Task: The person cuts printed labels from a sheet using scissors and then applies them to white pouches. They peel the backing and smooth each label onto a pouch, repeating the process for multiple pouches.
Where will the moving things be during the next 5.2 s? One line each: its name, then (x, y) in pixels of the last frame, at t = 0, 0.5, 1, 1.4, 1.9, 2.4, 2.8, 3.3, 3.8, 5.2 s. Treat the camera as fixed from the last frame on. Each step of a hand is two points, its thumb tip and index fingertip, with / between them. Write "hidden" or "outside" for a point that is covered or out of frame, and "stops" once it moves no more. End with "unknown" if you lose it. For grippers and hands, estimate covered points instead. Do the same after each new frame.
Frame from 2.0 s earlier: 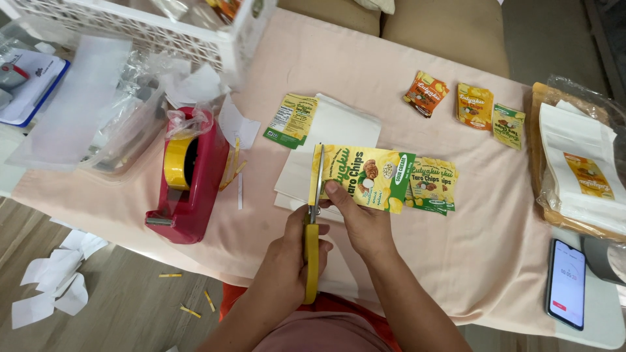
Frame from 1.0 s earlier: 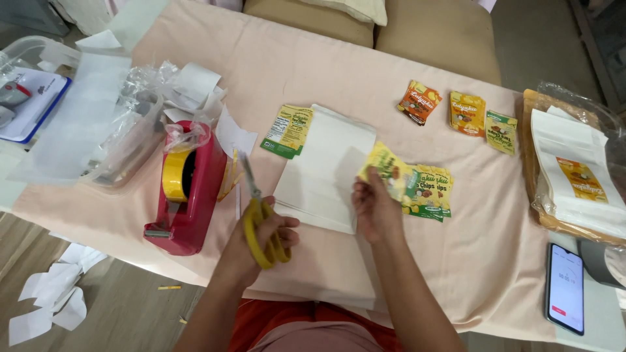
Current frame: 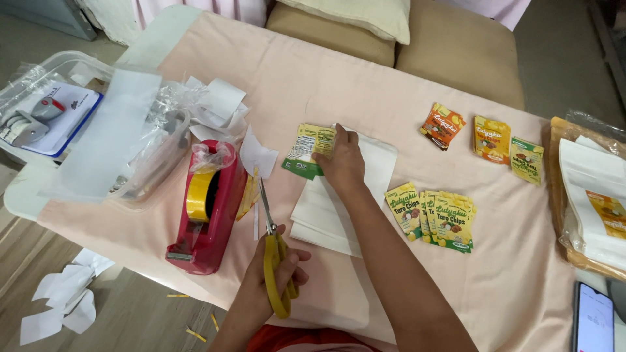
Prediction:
yellow-handled scissors: (272, 238) (274, 249) (279, 254) (285, 220) (302, 247) (331, 272) (328, 267) (324, 265) (324, 265) (306, 254)
yellow-green nutrition facts label: (309, 151) (319, 151) (334, 161) (352, 248) (376, 256) (398, 220) (391, 217) (389, 217) (386, 218) (353, 218)
left hand: (293, 254)/(286, 228) (294, 267)/(287, 237) (301, 274)/(290, 241) (312, 246)/(285, 203) (328, 271)/(308, 234) (342, 297)/(325, 242) (336, 288)/(320, 237) (331, 286)/(321, 238) (330, 286)/(323, 244) (318, 285)/(307, 246)
right hand: (315, 155)/(339, 125) (309, 173)/(336, 137) (332, 173)/(345, 143) (351, 259)/(354, 234) (339, 256)/(338, 259) (360, 217)/(367, 196) (354, 215)/(360, 197) (350, 217)/(361, 195) (348, 216)/(358, 192) (321, 220)/(327, 205)

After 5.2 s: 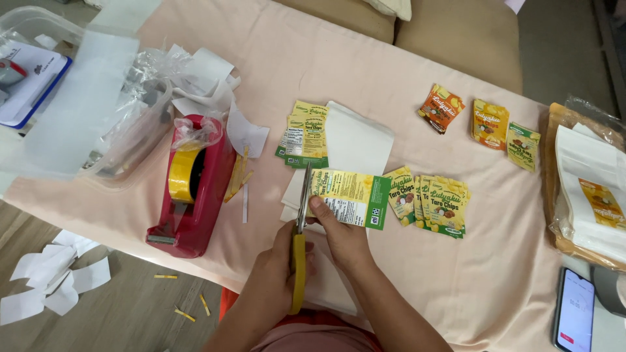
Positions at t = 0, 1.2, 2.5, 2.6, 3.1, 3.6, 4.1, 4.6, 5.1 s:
yellow-handled scissors: (298, 235) (262, 211) (266, 220) (277, 220) (296, 218) (322, 255) stops
yellow-green nutrition facts label: (348, 198) (370, 173) stops
yellow-green nutrition facts label: hidden (313, 132) (362, 223) (341, 252) (357, 223) (392, 205) (382, 209) stops
left hand: (310, 266)/(300, 226) (283, 227)/(274, 201) (290, 244)/(276, 202) (300, 248)/(288, 207) (322, 242)/(300, 199) (332, 281)/(317, 228) (324, 277)/(312, 229) stops
right hand: (315, 199)/(321, 184) (312, 144)/(340, 109) (378, 224)/(371, 206) (350, 250)/(341, 226) (333, 231)/(332, 215) (358, 205)/(371, 180) (349, 210)/(361, 185) stops

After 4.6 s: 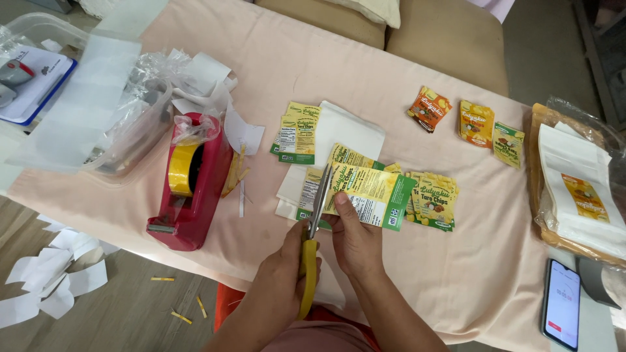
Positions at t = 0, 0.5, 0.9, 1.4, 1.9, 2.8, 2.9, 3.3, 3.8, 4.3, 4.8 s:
yellow-handled scissors: (310, 239) (311, 240) (311, 241) (310, 243) (311, 244) (307, 241) (307, 241) (304, 238) (267, 213) (261, 211) (263, 219)
yellow-green nutrition facts label: (369, 196) (372, 196) (372, 195) (372, 197) (372, 197) (362, 199) (361, 199) (353, 198) (356, 179) (354, 173) (354, 173)
left hand: (316, 265)/(308, 221) (316, 263)/(308, 219) (316, 265)/(306, 218) (316, 267)/(308, 220) (315, 269)/(312, 225) (314, 272)/(307, 227) (311, 272)/(307, 229) (314, 269)/(304, 226) (284, 233)/(279, 208) (280, 233)/(272, 204) (280, 238)/(270, 208)
right hand: (339, 196)/(350, 176) (341, 195)/(353, 176) (342, 195)/(358, 172) (343, 195)/(357, 175) (343, 196)/(357, 174) (332, 199)/(345, 175) (332, 200)/(345, 175) (325, 200)/(334, 180) (339, 178)/(336, 181) (319, 173)/(301, 170) (286, 130)/(323, 91)

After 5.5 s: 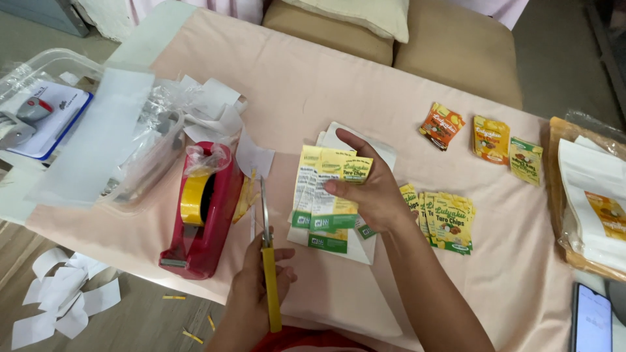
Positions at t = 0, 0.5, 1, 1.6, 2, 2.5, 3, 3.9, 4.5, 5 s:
yellow-handled scissors: (268, 249) (287, 246) (262, 229) stops
stack of nutrition facts labels: (328, 190) (341, 241) (388, 210) (354, 209) (336, 218) (333, 217) (355, 210) (306, 149) (280, 140) (280, 140)
stack of white pouches: (341, 195) (341, 195) (341, 195) (341, 195) (341, 195) (341, 195) (341, 195) (341, 195) (345, 188) (355, 196)
left hand: (288, 271)/(269, 232) (313, 271)/(291, 223) (267, 253)/(249, 223) (316, 241)/(305, 222) (325, 239)/(309, 213) (330, 237)/(311, 212) (342, 227)/(334, 197) (296, 164)/(289, 135) (335, 173)/(312, 149) (344, 198)/(319, 175)
right hand: (325, 187)/(338, 135) (339, 236)/(349, 181) (379, 211)/(392, 187) (362, 212)/(379, 183) (362, 220)/(373, 196) (349, 235)/(353, 213) (385, 222)/(406, 187) (460, 327)/(444, 290) unknown

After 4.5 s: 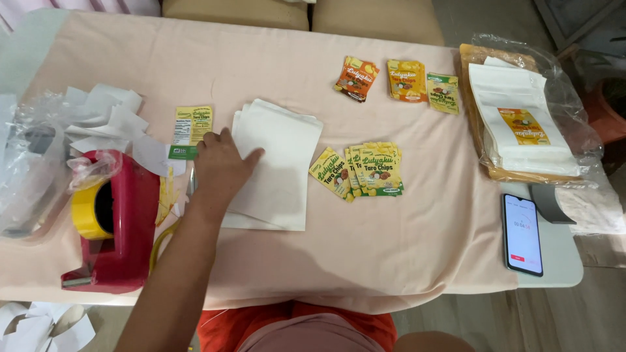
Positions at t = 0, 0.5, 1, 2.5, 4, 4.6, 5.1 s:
stack of Taro Chips front labels: (375, 168) (375, 168) (375, 168) (407, 170) (229, 182) stops
stack of white pouches: (269, 165) (276, 171) (291, 169) (316, 207) (320, 211) stops
yellow-green Taro Chips front label: hidden hidden hidden hidden (323, 237) (334, 254) (330, 257)
left hand: (254, 153)/(224, 134) (263, 175)/(234, 159) (251, 179)/(273, 132) (295, 204)/(266, 171) (298, 225)/(298, 222) (302, 241)/(308, 238) (304, 248)/(306, 246)

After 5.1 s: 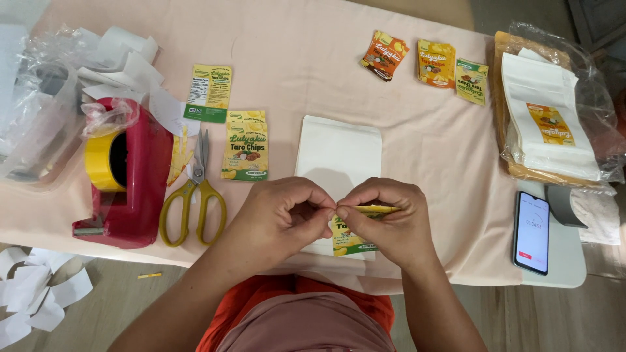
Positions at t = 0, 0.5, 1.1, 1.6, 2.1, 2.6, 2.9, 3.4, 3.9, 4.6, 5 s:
yellow-green Taro Chips front label: (356, 229) (358, 228) (362, 231) (363, 235) (336, 181) (311, 198) (314, 181) (345, 163) (343, 166) (340, 153) (341, 155)
left hand: (332, 216)/(334, 214) (327, 219)/(328, 218) (327, 221)/(331, 223) (332, 225)/(335, 228) (321, 211)/(321, 211) (303, 216)/(299, 216) (303, 194)/(302, 200) (335, 184)/(334, 161) (334, 158)/(335, 157) (323, 165)/(329, 150) (327, 168)/(332, 151)
right hand: (338, 213)/(345, 209) (338, 213)/(340, 212) (341, 214)/(345, 215) (341, 220)/(346, 219) (342, 208)/(379, 176) (319, 214)/(319, 200) (327, 204)/(323, 196) (350, 185)/(342, 164) (349, 157)/(353, 164) (345, 171)/(355, 152) (347, 169)/(352, 150)

